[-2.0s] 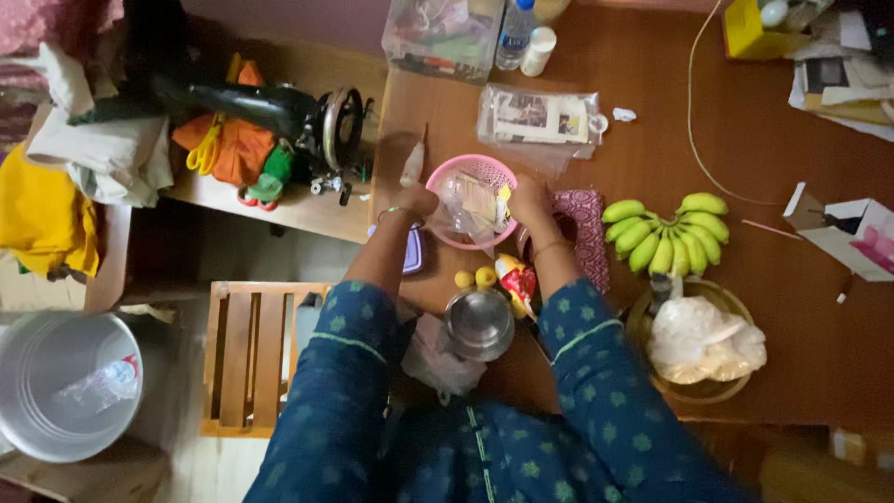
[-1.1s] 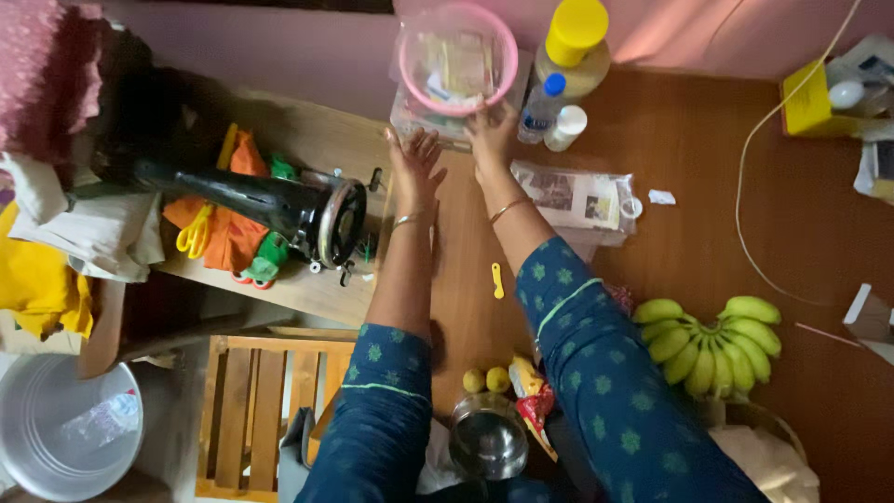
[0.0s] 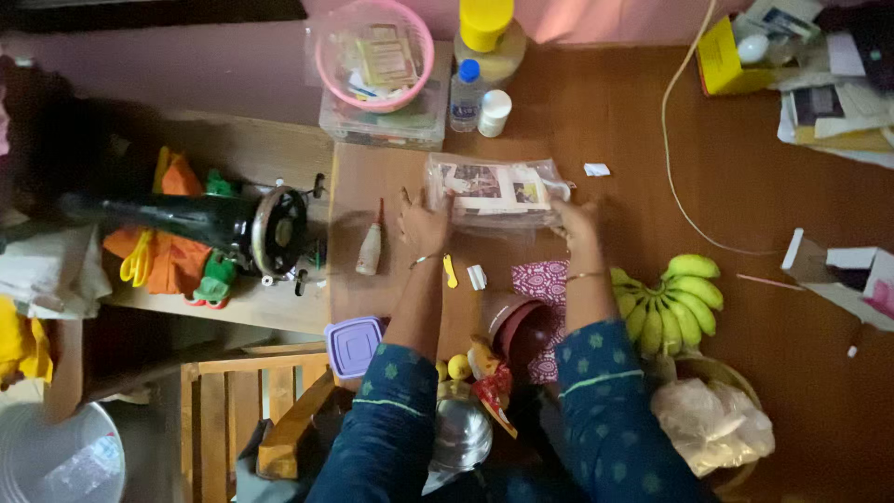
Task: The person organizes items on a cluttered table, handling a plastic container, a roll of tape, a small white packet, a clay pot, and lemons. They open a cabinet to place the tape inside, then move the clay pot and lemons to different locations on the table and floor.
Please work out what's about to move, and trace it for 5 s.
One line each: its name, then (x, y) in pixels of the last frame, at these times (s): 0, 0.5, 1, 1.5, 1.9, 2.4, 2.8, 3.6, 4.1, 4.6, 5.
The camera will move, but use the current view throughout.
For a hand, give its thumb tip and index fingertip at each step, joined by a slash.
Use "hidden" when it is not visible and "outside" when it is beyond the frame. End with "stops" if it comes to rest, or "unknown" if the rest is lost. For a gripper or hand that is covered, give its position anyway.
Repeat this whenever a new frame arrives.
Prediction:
plastic packet of printed papers: (496, 190) (395, 154) (127, 379) (157, 276) (165, 253) (188, 232) (150, 251) stops
empty clear plastic pouch: (506, 238) (506, 238) (506, 238) (506, 238) (506, 238) (506, 238) (506, 238) (506, 238) (484, 199) (441, 280) (447, 369)
left hand: (452, 194)/(420, 188) (375, 155)/(336, 119) (53, 416)/(55, 391) (123, 304)/(114, 300) (137, 267)/(127, 265) (130, 251)/(122, 265) (119, 254)/(124, 251) (453, 217)/(423, 195) (452, 197)/(440, 191) (413, 261)/(400, 238) (417, 295)/(417, 301)
right hand: (550, 202)/(588, 198) (490, 212)/(480, 194) (228, 301)/(230, 295) (200, 266)/(205, 264) (192, 256)/(200, 251) (224, 244)/(229, 248) (273, 256)/(261, 260) (546, 226)/(545, 221) (512, 216)/(513, 213) (501, 282)/(497, 266) (517, 344)/(509, 326)

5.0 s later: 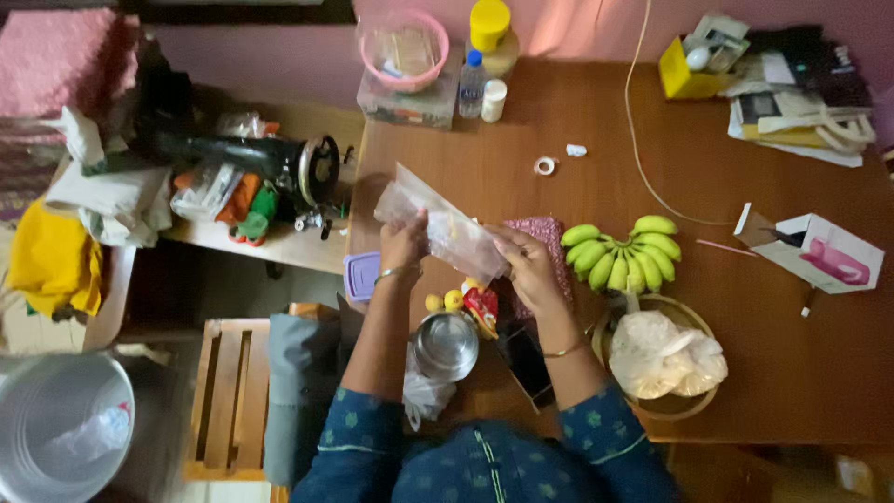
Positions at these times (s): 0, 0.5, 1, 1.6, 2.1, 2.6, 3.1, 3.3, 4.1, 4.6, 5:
pink plastic basket: (405, 50) (405, 50) (405, 50) (408, 24) (410, 47) stops
empty clear plastic pouch: (441, 226) (399, 180) (387, 121) (381, 106) hidden hidden hidden hidden hidden hidden hidden
small squeeze bottle with red nozzle: (390, 201) (390, 201) (390, 201) (390, 201) (390, 201) (388, 168) (407, 122) (444, 124) (456, 117) stops
left hand: (423, 212)/(423, 219) (397, 194)/(390, 194) (390, 131)/(375, 127) (378, 113)/(358, 111) (389, 149)/(376, 135) (390, 182)/(382, 172) (400, 130)/(382, 115) (438, 144)/(433, 132) (408, 203)/(416, 184) (426, 234)/(415, 220) (451, 233)/(443, 217)
right hand: (499, 243)/(493, 231) (463, 177)/(461, 175) (422, 87)/(416, 70) (425, 47)/(420, 40) (421, 80)/(417, 77) (431, 126)/(450, 128) (432, 135)/(444, 124) (445, 150)/(452, 132) (450, 222)/(461, 206) (439, 216)/(441, 216) (478, 226)/(478, 219)

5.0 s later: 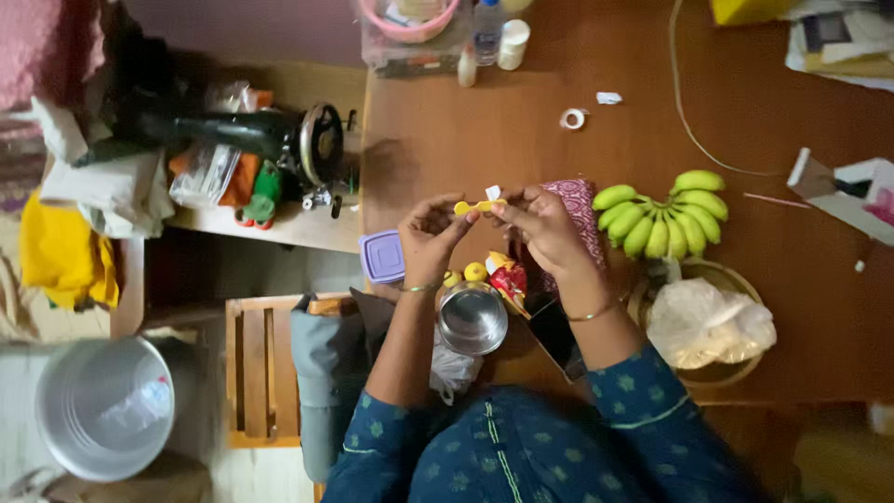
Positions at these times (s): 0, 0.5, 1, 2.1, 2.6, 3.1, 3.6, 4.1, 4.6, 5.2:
small yellow plastic spoon: (478, 207) (572, 219) (504, 112) hidden hidden hidden hidden hidden hidden hidden
red and white tape roll: (573, 119) (573, 119) (573, 119) (573, 130) (621, 194) (713, 319) (796, 475) outside outside outside
left hand: (471, 217)/(461, 199) (555, 217)/(553, 207) (489, 173)/(484, 156) (504, 172)/(507, 166) (567, 220)/(565, 200) (712, 347)/(733, 302) outside/(842, 487) outside outside outside
right hand: (502, 208)/(501, 200) (591, 237)/(591, 230) (518, 127)/(511, 127) (562, 141)/(569, 120) (645, 187)/(624, 175) (745, 316)/(705, 295) (799, 484)/(785, 452) outside outside outside

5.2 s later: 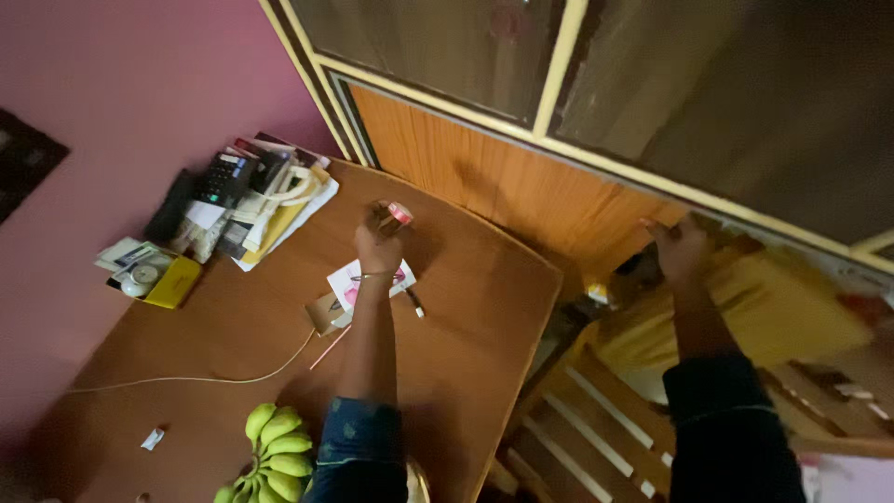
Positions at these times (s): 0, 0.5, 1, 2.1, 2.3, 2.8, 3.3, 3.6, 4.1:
red and white tape roll: (400, 214) (551, 333) (742, 432) (814, 454) (706, 363) (575, 266) (565, 260) (570, 246) (647, 231)
wooden chair with yellow cloth: (643, 384) (675, 393) (781, 483) outside stops
orange wooden sliding door: (510, 189) (562, 217) (562, 217) (562, 217) (562, 217) (524, 192) (557, 205) (606, 229) (660, 266)
left hand: (410, 223)/(394, 206) (558, 346)/(544, 322) (744, 456)/(745, 416) (817, 466)/(825, 439) (691, 337)/(710, 340) (587, 284)/(576, 259) (577, 276)/(563, 254) (584, 256)/(564, 236) (657, 244)/(644, 221)
right hand: (651, 225)/(663, 225) (670, 266)/(680, 257) (751, 319)/(765, 308) (802, 436)/(824, 421) (718, 358)/(716, 343) (643, 234)/(669, 212) (639, 228)/(664, 243) (721, 261)/(749, 278) (787, 315)/(803, 314)

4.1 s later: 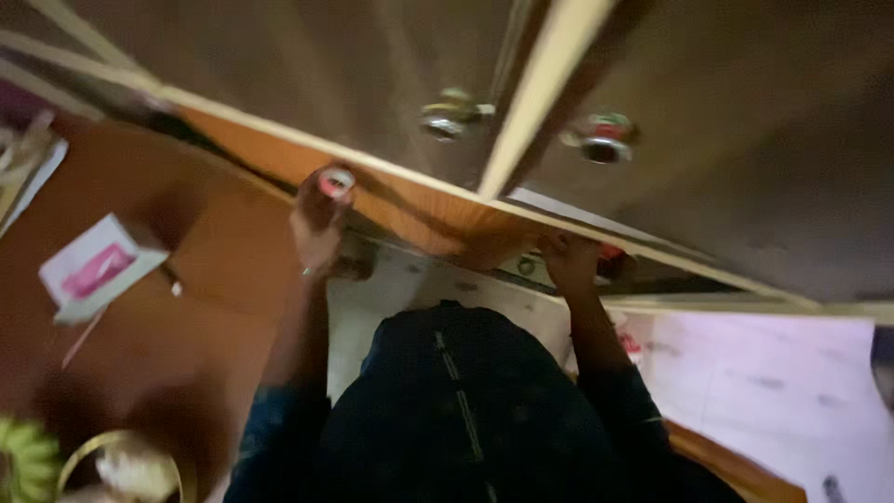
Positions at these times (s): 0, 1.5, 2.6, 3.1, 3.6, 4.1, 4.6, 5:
red and white tape roll: (335, 183) (256, 194) hidden hidden hidden (217, 87) stops
orange wooden sliding door: (398, 210) (430, 213) (274, 179) stops
left hand: (348, 196)/(334, 170) (296, 211)/(275, 187) (260, 110)/(251, 105) (266, 105)/(254, 98) (268, 100)/(255, 97) (245, 175)/(247, 174) (213, 283)/(192, 270) (184, 361)/(165, 350)
right hand: (535, 242)/(551, 239) (431, 249)/(430, 248) (263, 106)/(273, 100) (271, 97)/(285, 93) (267, 103)/(279, 94) (261, 156)/(267, 141) (168, 261)/(160, 251) (129, 332)/(107, 328)

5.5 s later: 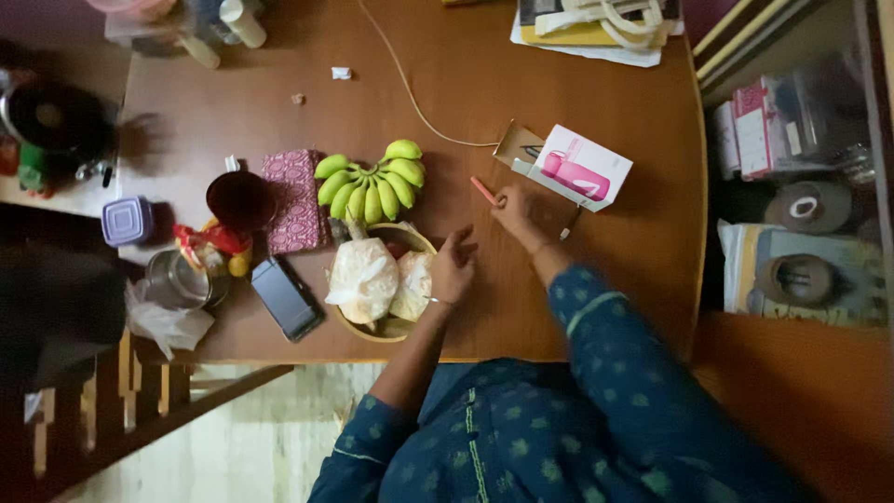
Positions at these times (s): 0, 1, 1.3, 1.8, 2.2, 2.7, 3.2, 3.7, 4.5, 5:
red pencil: (485, 191) (812, 373) outside outside outside outside (724, 502) outside outside outside
dark brown hinged cabinet door: outside outside outside outside outside (893, 253) outside (877, 226) stops
left hand: (470, 256)/(469, 227) (757, 324)/(749, 318) outside outside outside outside/(731, 469) (685, 434)/(661, 369) outside outside outside
right hand: (497, 203)/(499, 199) (849, 395)/(844, 370) outside outside outside outside (691, 458)/(701, 440) outside outside outside

